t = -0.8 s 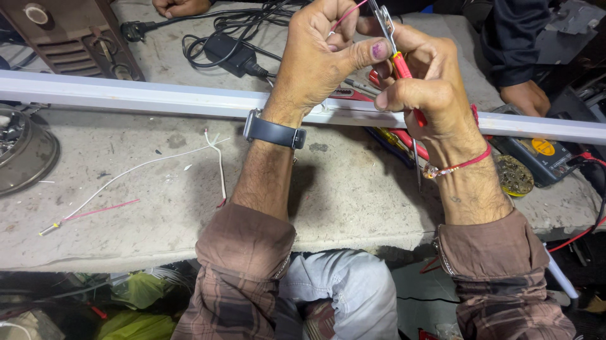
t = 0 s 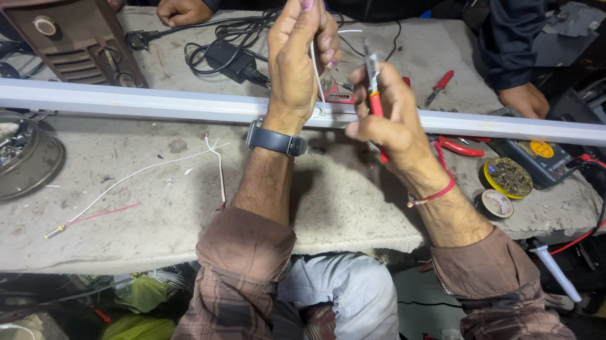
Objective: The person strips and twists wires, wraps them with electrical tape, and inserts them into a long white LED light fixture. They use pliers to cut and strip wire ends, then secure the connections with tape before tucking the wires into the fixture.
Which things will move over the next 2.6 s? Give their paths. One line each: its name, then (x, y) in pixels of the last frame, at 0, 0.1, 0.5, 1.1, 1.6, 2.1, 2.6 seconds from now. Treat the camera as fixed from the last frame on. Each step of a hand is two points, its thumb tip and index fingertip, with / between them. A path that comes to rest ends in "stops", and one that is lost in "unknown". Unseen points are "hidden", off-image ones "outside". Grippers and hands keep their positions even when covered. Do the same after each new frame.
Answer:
red and yellow handled wire stripper pliers: (375, 96) (360, 103) (362, 95) (364, 92) (395, 67) (364, 190) (383, 73)
red and white fixture lead wires: (313, 52) (316, 53) (319, 57) (325, 54) (338, 43) (313, 53) (325, 49)
left hand: (311, 0)/(318, 30) (310, 1)/(320, 33) (317, 7)/(324, 35) (346, 24)/(327, 33) (378, 45)/(326, 42) (322, 18)/(326, 20) (341, 88)/(345, 72)
right hand: (354, 128)/(354, 78) (345, 133)/(343, 87) (346, 127)/(343, 76) (345, 117)/(347, 82) (381, 95)/(379, 70) (367, 213)/(353, 160) (375, 91)/(391, 50)

